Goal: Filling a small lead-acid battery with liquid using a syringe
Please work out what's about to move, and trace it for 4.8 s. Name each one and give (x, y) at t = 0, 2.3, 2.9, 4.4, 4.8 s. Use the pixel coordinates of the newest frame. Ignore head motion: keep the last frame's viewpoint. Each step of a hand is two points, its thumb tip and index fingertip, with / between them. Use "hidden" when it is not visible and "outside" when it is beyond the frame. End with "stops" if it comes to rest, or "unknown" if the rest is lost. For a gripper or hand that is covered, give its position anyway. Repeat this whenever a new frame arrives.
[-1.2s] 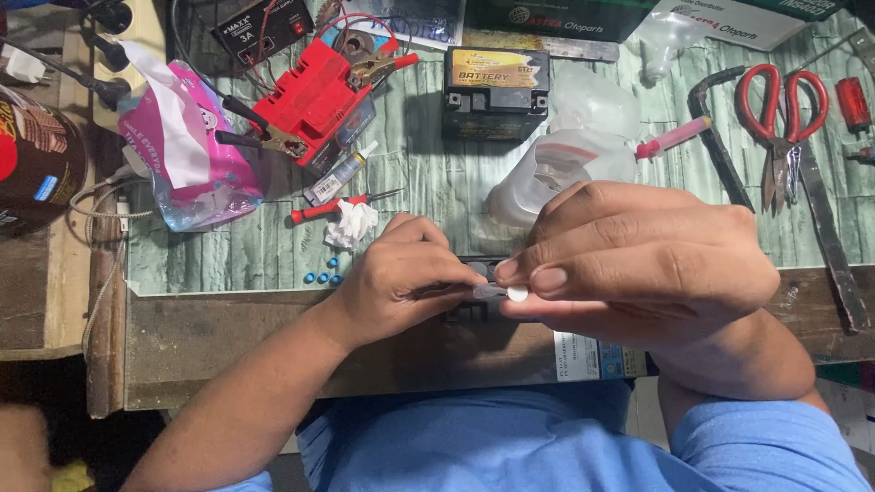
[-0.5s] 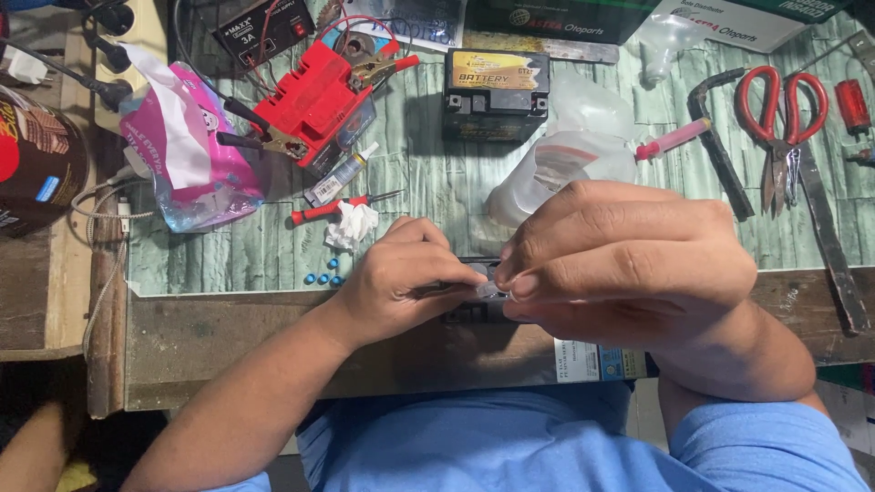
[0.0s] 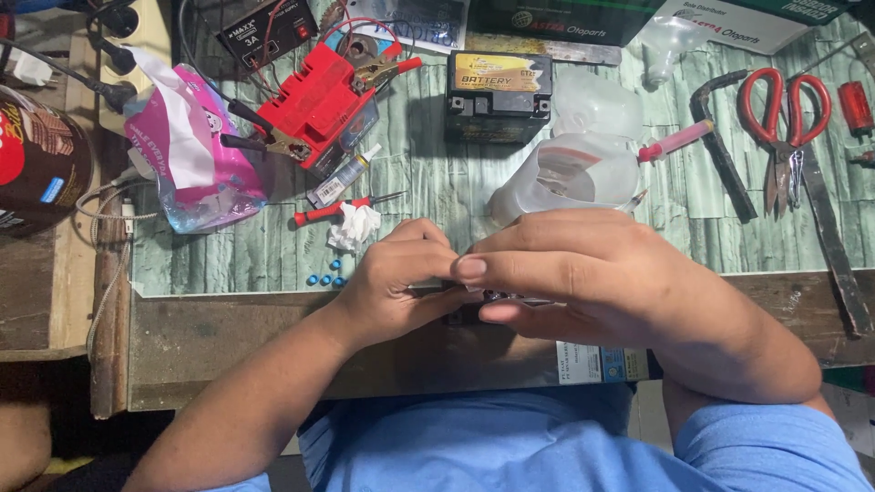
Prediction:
thin clear syringe with white plunger: (492, 294) (657, 265) (466, 288) (456, 284) (459, 284)
left hand: (474, 294)/(475, 281) (422, 220)/(440, 212) (428, 229)/(442, 221) (461, 298)/(460, 280) (463, 300)/(464, 280)
right hand: (489, 315)/(467, 263) (697, 247)/(718, 235) (478, 300)/(494, 275) (479, 300)/(460, 284) (476, 304)/(461, 292)

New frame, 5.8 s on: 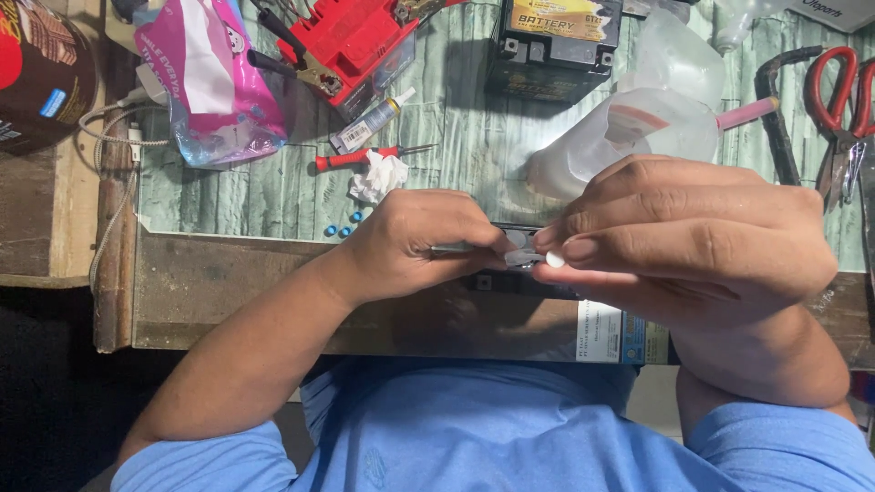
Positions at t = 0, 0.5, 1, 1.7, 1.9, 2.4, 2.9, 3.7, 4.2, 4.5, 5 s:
thin clear syringe with white plunger: (528, 257) (541, 257) (542, 257) (542, 258) (542, 257) (542, 261) (546, 251) (771, 105) (751, 121) (755, 119) (746, 122)
left hand: (499, 265)/(508, 248) (499, 263)/(509, 247) (500, 264)/(510, 246) (502, 265)/(510, 247) (502, 265)/(510, 247) (504, 265)/(511, 243) (499, 271)/(495, 236) (449, 216)/(487, 200) stops
right hand: (529, 289)/(580, 254) (562, 269)/(626, 260) (580, 280)/(631, 257) (568, 277)/(635, 259) (564, 276)/(637, 253) (559, 286)/(608, 245) (521, 269)/(504, 209) outside outside outside outside

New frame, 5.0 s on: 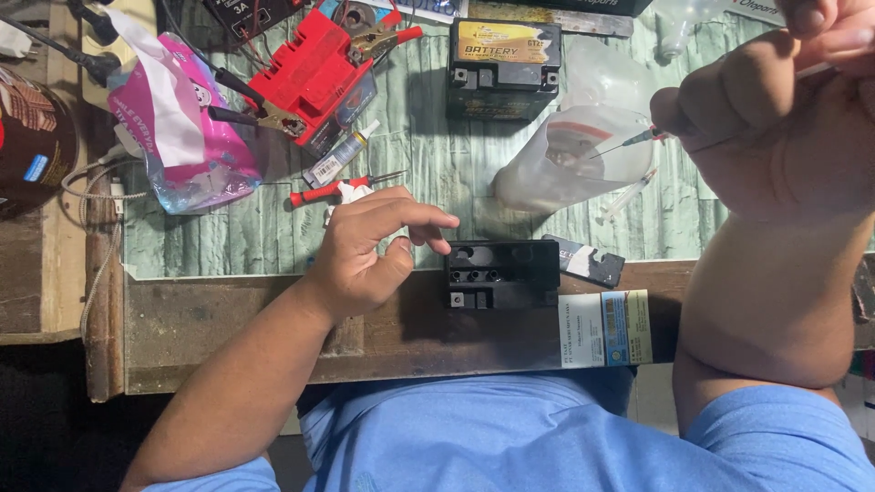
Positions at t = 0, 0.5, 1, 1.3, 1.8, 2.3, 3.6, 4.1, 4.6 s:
thin clear syringe with white plunger: (670, 128) (683, 117) (670, 214) (580, 264) (513, 264) (455, 263) hidden hidden (459, 264)
left hand: (412, 242)/(451, 224) (412, 243)/(454, 226) (417, 241)/(455, 224) (411, 229)/(443, 213) (413, 225)/(443, 214) (431, 240)/(458, 235) (464, 290)/(458, 270) stops
right hand: (846, 39)/(798, 53) (870, 71)/(846, 88) (850, 244)/(809, 256) (644, 292)/(602, 286) (521, 287)/(474, 286) (495, 282)/(453, 280) (472, 282)/(447, 278) (470, 282)/(443, 278) (468, 287)/(453, 277)

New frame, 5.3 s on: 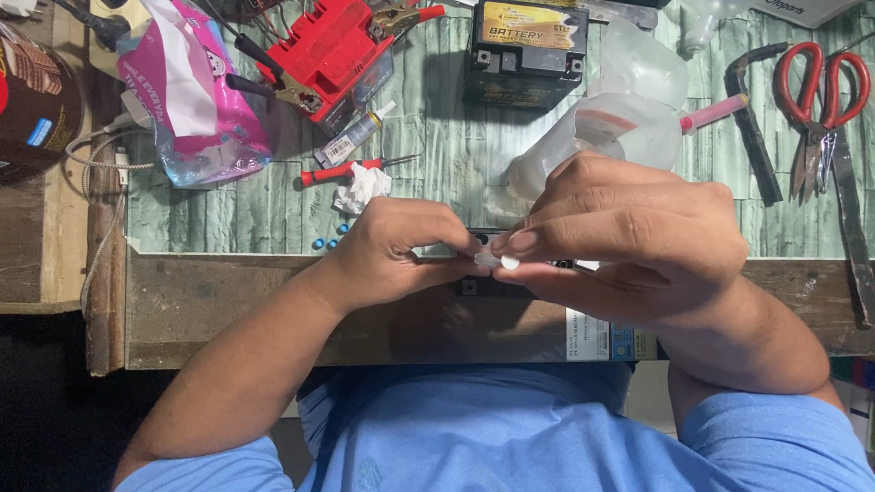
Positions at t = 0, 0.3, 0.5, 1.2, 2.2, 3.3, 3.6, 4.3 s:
thin clear syringe with white plunger: (491, 260) (499, 257) (507, 256) (514, 256) (514, 254) (742, 114) (719, 105) (700, 116)
left hand: (482, 272)/(476, 256) (482, 272)/(475, 258) (482, 272)/(475, 256) (483, 269)/(481, 243) (483, 270)/(475, 247) (408, 220)/(456, 207) (394, 220)/(457, 214) (395, 225)/(460, 221)
right hand: (499, 273)/(522, 240) (506, 275)/(551, 236) (513, 278)/(577, 232) (526, 269)/(590, 225) (526, 267)/(580, 220) outside outside outside

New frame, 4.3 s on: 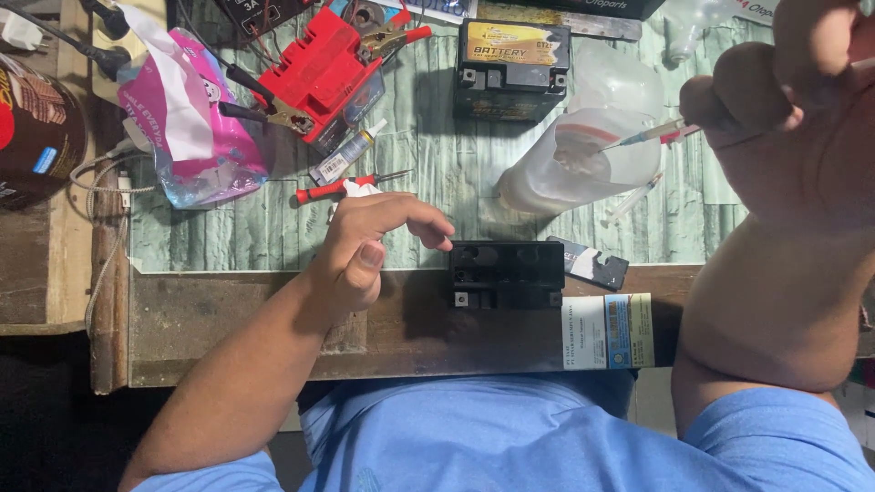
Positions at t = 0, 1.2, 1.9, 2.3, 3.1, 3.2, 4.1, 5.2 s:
thin clear syringe with white plunger: (673, 128) (662, 241) (624, 267) (573, 279) (531, 262) (532, 261) (513, 266) (523, 265)
left hand: (378, 242)/(447, 234) (404, 223)/(445, 215) (441, 233)/(460, 229) (454, 237)/(471, 228) (496, 255)/(511, 247) (496, 260)/(520, 252) (499, 274)/(514, 258) (501, 279)/(465, 252)
right hand: outside/(849, 60) (756, 303)/(842, 272) (744, 311)/(723, 296) (593, 286)/(617, 277) (539, 276)/(554, 263) (541, 273)/(558, 261) (527, 271)/(529, 265) (536, 263)/(546, 242)

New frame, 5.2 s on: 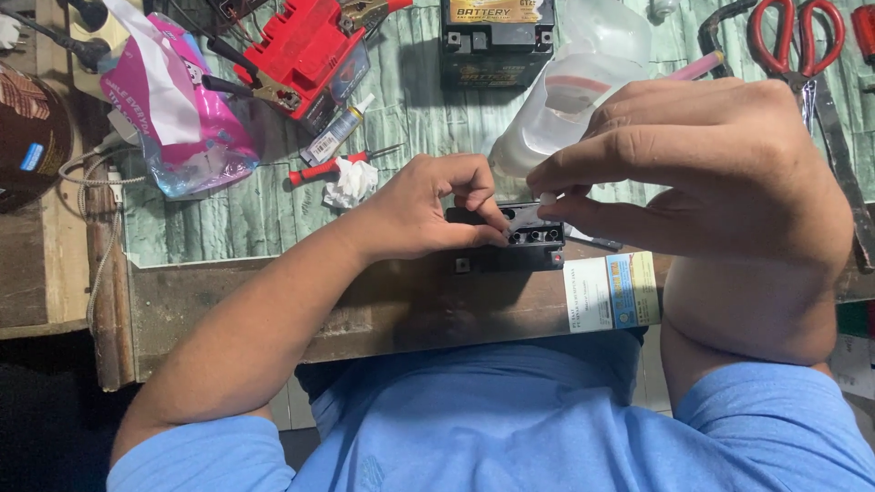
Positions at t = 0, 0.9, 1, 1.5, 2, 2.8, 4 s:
thin clear syringe with white plunger: (525, 216) (535, 212) (536, 210) (539, 208) (539, 209) (538, 209) (539, 198)
right hand: (538, 206)/(547, 181) (562, 209)/(582, 139) (569, 205)/(597, 135) (562, 188)/(614, 130) (564, 189)/(612, 134) (564, 191)/(620, 131) (545, 198)/(573, 138)

